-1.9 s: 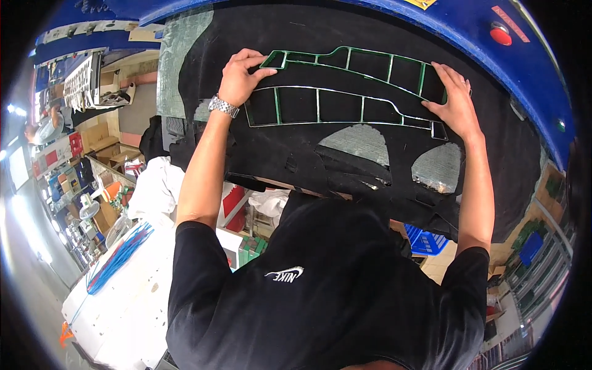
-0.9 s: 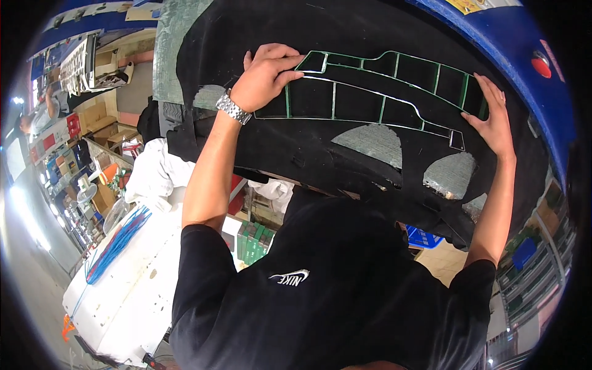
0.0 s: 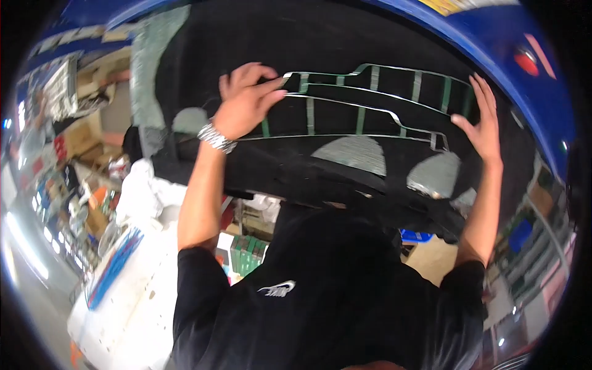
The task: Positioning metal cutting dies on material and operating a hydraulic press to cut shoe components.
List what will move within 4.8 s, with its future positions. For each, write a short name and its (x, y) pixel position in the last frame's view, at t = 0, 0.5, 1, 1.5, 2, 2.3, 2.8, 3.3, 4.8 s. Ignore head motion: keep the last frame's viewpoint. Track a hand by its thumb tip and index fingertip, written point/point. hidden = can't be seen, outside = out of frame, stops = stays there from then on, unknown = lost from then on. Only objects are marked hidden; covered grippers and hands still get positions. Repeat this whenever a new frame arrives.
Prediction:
green ladder-shaped cutting die: (379, 81) (383, 74) (372, 66) (392, 75) (397, 72) stops
large black material sheet with cutouts: (347, 102) (347, 102) (347, 102) (347, 102) (347, 102) (347, 102) (371, 109) (368, 93) (401, 92)
grey-green sliding cutting board: (352, 151) (352, 151) (352, 151) (352, 151) (352, 151) (352, 151) (350, 133) (367, 72) (399, 65)
left hand: (277, 97)/(278, 84) (265, 84)/(263, 78) (254, 81)/(252, 75) (258, 82)/(255, 76) (277, 81)/(277, 74) (273, 86)/(277, 77) (333, 182)/(334, 174) (351, 144)/(356, 133) (361, 108)/(365, 95)
right hand: (461, 111)/(471, 79) (489, 134)/(494, 130) (503, 126)/(507, 129) (460, 116)/(478, 97) (469, 111)/(479, 103) (470, 111)/(489, 96) (488, 132)/(501, 121) (564, 149)/(560, 141) (451, 161)/(466, 154)

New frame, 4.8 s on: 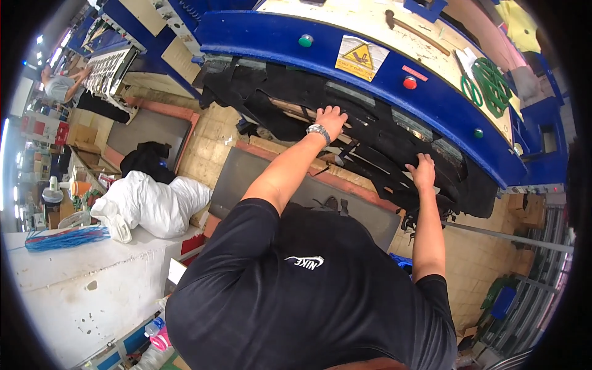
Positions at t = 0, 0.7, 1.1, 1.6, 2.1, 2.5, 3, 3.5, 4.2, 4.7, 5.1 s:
green ladder-shaped cutting die: (361, 105) (361, 105) (361, 105) (361, 105) (361, 105) (361, 105) (361, 105) (357, 107) (350, 102) (351, 96) (360, 98)
green ladder-shaped cutting die with silver edge: (335, 117) (335, 117) (319, 113) (318, 127) (340, 166) stops
long black cut fabric strip: hidden hidden hidden hidden (313, 128) (338, 117) (285, 131) (256, 132) stops
long black cut fabric strip: hidden hidden hidden hidden hidden hidden hidden hidden (351, 113) (343, 113) (291, 138)
large black material sheet with cutouts: (365, 134) (363, 142) (332, 141) stops
grey-green sliding cutting board: (361, 104) (347, 119) (332, 142) stops
left hand: (339, 131)/(342, 122) (328, 162)/(330, 152) (277, 108)/(276, 107) (280, 96)/(281, 105) (283, 124)/(280, 116) (319, 124)/(326, 120) (228, 154)/(228, 149) (222, 176)/(220, 174) (335, 112)/(333, 114) (333, 112)/(331, 115) (279, 142)/(281, 147)
right hand: (407, 168)/(417, 158) (395, 193)/(406, 182) (342, 142)/(346, 123) (336, 145)/(329, 120) (354, 188)/(347, 161) (342, 152)/(350, 117) (350, 122)/(352, 124) (342, 100)/(341, 84) (372, 103)/(371, 100) (373, 103)/(372, 98) (369, 108)/(371, 97)

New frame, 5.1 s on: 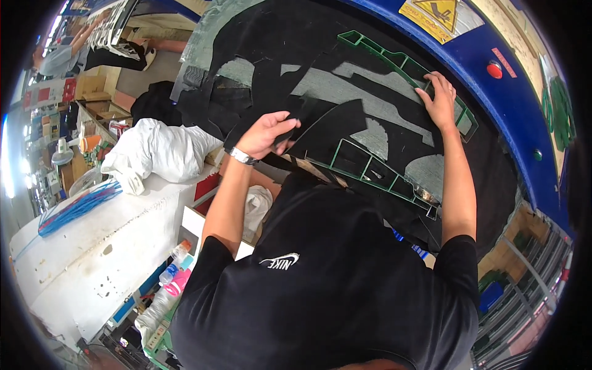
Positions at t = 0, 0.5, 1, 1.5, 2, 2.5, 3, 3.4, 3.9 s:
long black cut fabric strip: (264, 97) (264, 97) (264, 97) (264, 97) (264, 97) (264, 97) (240, 142) (236, 260) (260, 312)
long black cut fabric strip: (310, 118) (302, 151) (274, 152) (277, 122) (279, 108) (281, 107) (235, 147) (234, 267) (260, 314)
left hand: (293, 122)/(296, 128) (295, 163)/(300, 153) (280, 157)/(288, 147) (248, 169)/(254, 143) (236, 151)/(238, 151) (236, 156)/(234, 151) (250, 156)/(219, 120) (276, 231)/(261, 216) (292, 294)/(291, 285)
right hand: (419, 89)/(426, 76) (317, 157)/(304, 136) (284, 163)/(258, 124) (333, 69)/(337, 71) (338, 48)/(343, 42) (340, 46)/(342, 38) (233, 145)/(211, 145) (218, 323)/(207, 330) (227, 335)/(223, 338)

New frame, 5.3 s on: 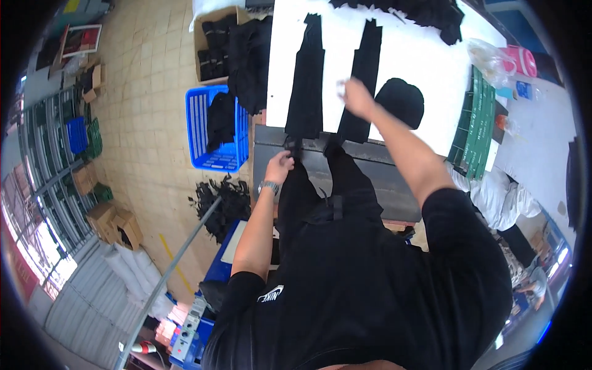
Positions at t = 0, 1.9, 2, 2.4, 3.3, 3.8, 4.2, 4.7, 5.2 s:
green ladder-shaped cutting die with silver edge: (359, 323) (359, 323) (359, 323) (359, 323) (359, 323) (359, 323) (359, 323) (341, 312) (273, 333)
large black material sheet with cutouts: hidden (320, 306) (319, 309) (295, 317) (293, 283) (301, 273) (300, 264) stops
grey-green sliding cutting board: hidden (309, 285) (307, 285) (317, 261) stops
left hand: (291, 158)/(287, 150) outside outside (326, 321)/(328, 320) (330, 307)/(340, 307) (332, 309)/(339, 308) (354, 325)/(356, 323) (362, 338)/(364, 336) (335, 344)/(336, 343)
right hand: (339, 94)/(340, 85) (293, 297)/(279, 298) (292, 299)/(279, 298) (266, 307)/(262, 305) (207, 292)/(202, 287) (204, 287)/(198, 281) (282, 315)/(281, 315) (336, 307)/(338, 310) (254, 310)/(255, 317)

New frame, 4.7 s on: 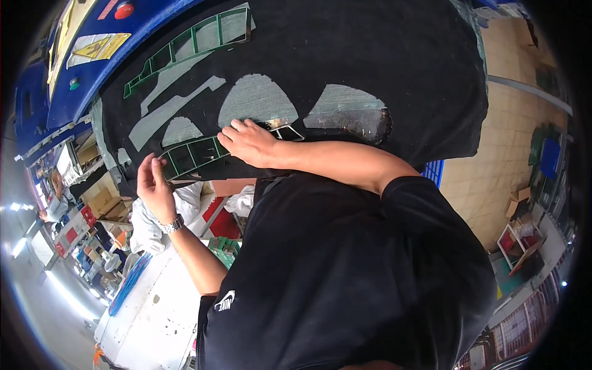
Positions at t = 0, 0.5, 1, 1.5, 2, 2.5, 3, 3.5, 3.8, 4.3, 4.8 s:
green ladder-shaped cutting die with silver edge: (222, 148) (340, 96) (383, 71) (383, 69) (385, 73) (387, 72) (403, 79) (468, 125) (407, 29) (375, 71) (374, 71)
large black material sheet with cutouts: (301, 79) (301, 79) (301, 79) (301, 79) (301, 79) (354, 82) (305, 72) stops
left hand: (153, 162)/(152, 154) (163, 112)/(162, 103) (291, 83)/(285, 62) (297, 86)/(284, 44) (291, 84)/(277, 45) (296, 85)/(286, 41) (308, 91)/(313, 40) (310, 129)/(305, 104) (283, 104)/(253, 68) (283, 94)/(265, 70) (285, 89)/(266, 71)
right hand: (236, 148)/(226, 137) (392, 118)/(390, 86) (427, 95)/(427, 69) (448, 103)/(462, 80) (472, 119)/(479, 117) (481, 77)/(485, 79) (462, 109)/(419, 107) (517, 124)/(504, 89) (426, 79)/(433, 25) (375, 92)/(360, 58) (442, 97)/(458, 77)

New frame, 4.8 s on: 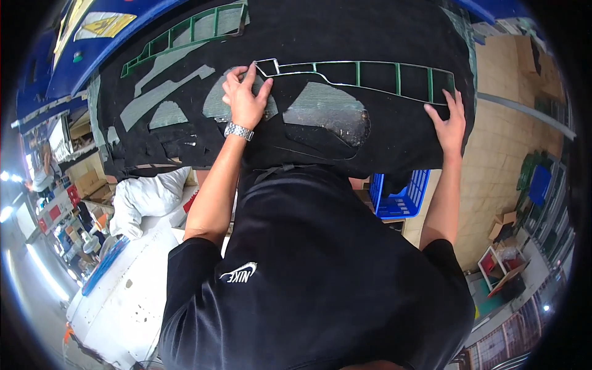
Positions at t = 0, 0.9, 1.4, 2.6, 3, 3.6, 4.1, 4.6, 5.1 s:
green ladder-shaped cutting die: (183, 35) (183, 35) (183, 35) (183, 35) (182, 37) (296, 12) outside (256, 41) (316, 29)
large black material sheet with cutouts: (291, 74) (291, 74) (307, 71) (287, 77) (308, 63) stops
left hand: (271, 84)/(256, 65) (266, 82)/(249, 64) (266, 83)/(249, 64) (199, 54)/(198, 26) (179, 51)/(185, 20) (264, 28)/outside (191, 8)/outside (203, 31)/(222, 36) (291, 12)/(294, 21)
right hand: (428, 106)/(447, 89) (450, 116)/(469, 108) (465, 135)/(466, 139) (470, 124)/(477, 123) (471, 128)/(479, 126) (462, 87)/(469, 79) (382, 64)/(393, 50) (347, 79)/(355, 56) (400, 69)/(407, 56)

